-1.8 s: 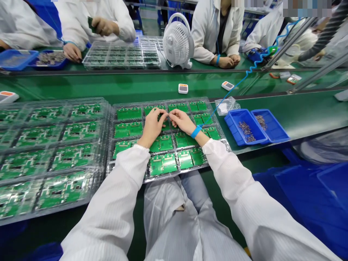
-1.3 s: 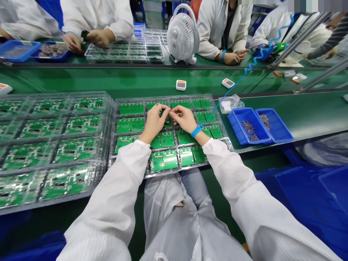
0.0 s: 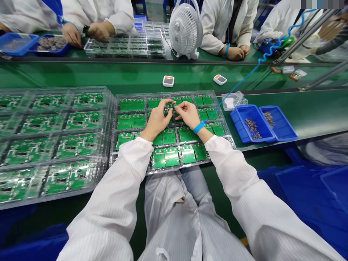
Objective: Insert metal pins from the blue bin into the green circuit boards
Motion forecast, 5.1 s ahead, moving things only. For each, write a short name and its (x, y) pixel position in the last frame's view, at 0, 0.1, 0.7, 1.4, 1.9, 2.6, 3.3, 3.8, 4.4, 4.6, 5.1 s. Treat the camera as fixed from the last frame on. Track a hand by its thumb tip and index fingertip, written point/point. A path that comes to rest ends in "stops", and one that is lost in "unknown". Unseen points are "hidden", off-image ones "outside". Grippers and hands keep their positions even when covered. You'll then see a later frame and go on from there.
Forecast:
small green circuit board: (169, 109) (169, 109) (169, 111) (166, 106) (139, 98) (126, 137) (138, 139) stops
small green circuit board: hidden hidden hidden hidden hidden (135, 162) (135, 162) (143, 128) (169, 107) (170, 107) (172, 113)
left hand: (171, 110)/(173, 102) (171, 110)/(174, 102) (171, 112)/(174, 103) (167, 106)/(170, 99) (147, 94)/(141, 89) (133, 135)/(124, 124) (125, 140)/(123, 128) (148, 130)/(145, 118) (177, 111)/(166, 107) (178, 110)/(163, 114) (180, 112)/(172, 113)
right hand: (171, 105)/(177, 109) (171, 106)/(177, 109) (170, 107)/(177, 110) (169, 108)/(175, 109) (169, 106)/(174, 109) (167, 108)/(172, 110) (169, 107)/(172, 111) (162, 111)/(165, 115) (169, 100)/(175, 104) (168, 100)/(174, 103) (242, 115)/(242, 115)

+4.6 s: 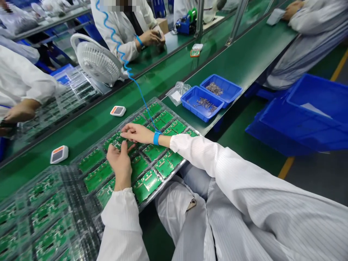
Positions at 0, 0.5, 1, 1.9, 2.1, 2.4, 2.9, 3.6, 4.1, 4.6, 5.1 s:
small green circuit board: (120, 142) (127, 144) (130, 140) (131, 140) (131, 139) (130, 141) (130, 141) (127, 144) (127, 145) (126, 146) (124, 147)
left hand: (128, 140)/(119, 150) (131, 140)/(128, 144) (133, 141)/(131, 144) (133, 141)/(131, 143) (133, 141)/(131, 144) (132, 141)/(131, 145) (132, 141)/(130, 144) (126, 141)/(127, 138) (126, 139)/(129, 140) stops
right hand: (113, 138)/(123, 134) (188, 102)/(189, 101) (204, 103)/(202, 101) (206, 99)/(201, 97) (202, 100)/(199, 98) (198, 100)/(198, 100) (198, 97)/(198, 97) (123, 140)/(128, 135) (123, 140)/(129, 136) (122, 140)/(131, 137) (122, 144)/(129, 138)

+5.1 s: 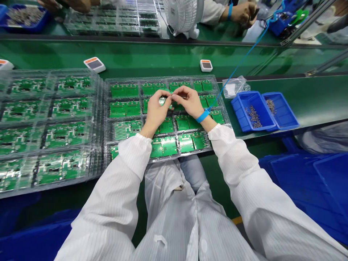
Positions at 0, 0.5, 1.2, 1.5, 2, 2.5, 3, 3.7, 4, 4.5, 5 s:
small green circuit board: (165, 101) (166, 99) (169, 95) (170, 96) (169, 96) (169, 97) (169, 96) (168, 97) stops
left hand: (174, 97)/(172, 97) (172, 95)/(170, 97) (177, 97)/(173, 88) (178, 98)/(175, 89) (175, 98)/(175, 90) (175, 98)/(172, 91) (173, 95)/(169, 85) (174, 97)/(171, 88) (175, 98)/(171, 89) (173, 100)/(172, 89) (172, 100)/(169, 91)
right hand: (171, 96)/(173, 96) (169, 97)/(173, 97) (176, 90)/(178, 93) (175, 89)/(178, 93) (175, 92)/(178, 94) (173, 91)/(178, 92) (172, 93)/(175, 92) stops

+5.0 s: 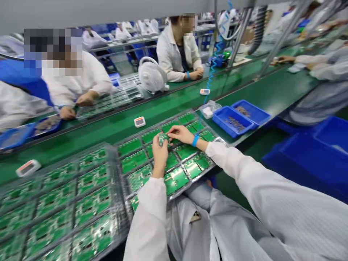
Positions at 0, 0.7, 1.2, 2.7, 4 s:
right hand: (165, 136)/(167, 134) (163, 137)/(166, 135) (224, 111)/(221, 110) (223, 116)/(226, 116) (225, 115)/(222, 111)

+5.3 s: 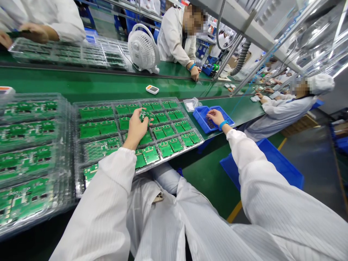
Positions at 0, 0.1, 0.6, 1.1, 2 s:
right hand: (205, 115)/(206, 114) (203, 120)/(203, 117) (202, 115)/(204, 117) (203, 110)/(207, 112) (159, 114)/(160, 113)

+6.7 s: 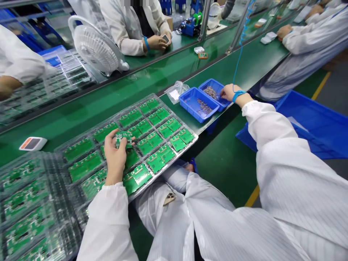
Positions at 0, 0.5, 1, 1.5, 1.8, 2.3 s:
right hand: (222, 98)/(221, 96) (221, 100)/(220, 99) (221, 99)/(220, 98) (218, 99)/(219, 99) (220, 96)/(220, 96) (206, 94)/(206, 96)

